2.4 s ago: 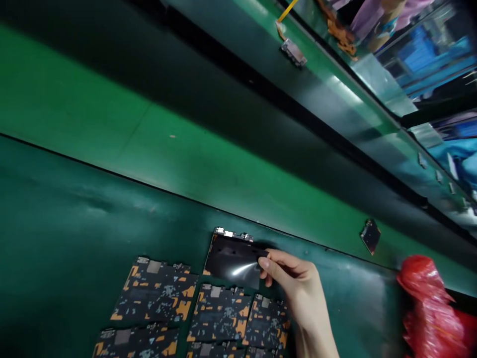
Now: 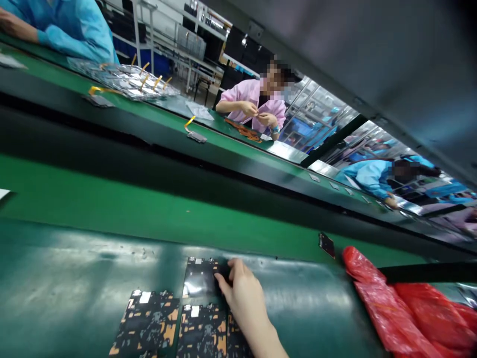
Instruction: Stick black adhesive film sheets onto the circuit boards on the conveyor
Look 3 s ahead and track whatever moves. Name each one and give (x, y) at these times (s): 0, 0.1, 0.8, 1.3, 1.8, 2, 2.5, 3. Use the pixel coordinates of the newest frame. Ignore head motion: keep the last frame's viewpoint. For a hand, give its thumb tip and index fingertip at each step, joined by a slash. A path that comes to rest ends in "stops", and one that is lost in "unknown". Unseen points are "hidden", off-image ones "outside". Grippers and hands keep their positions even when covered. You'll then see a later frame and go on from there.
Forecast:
circuit board covered with black film: (203, 277) (228, 221) stops
single black adhesive film: hidden hidden outside outside outside outside (232, 343) outside
right hand: (223, 269)/(227, 267) (230, 279)/(227, 263) outside/(159, 342) outside unknown

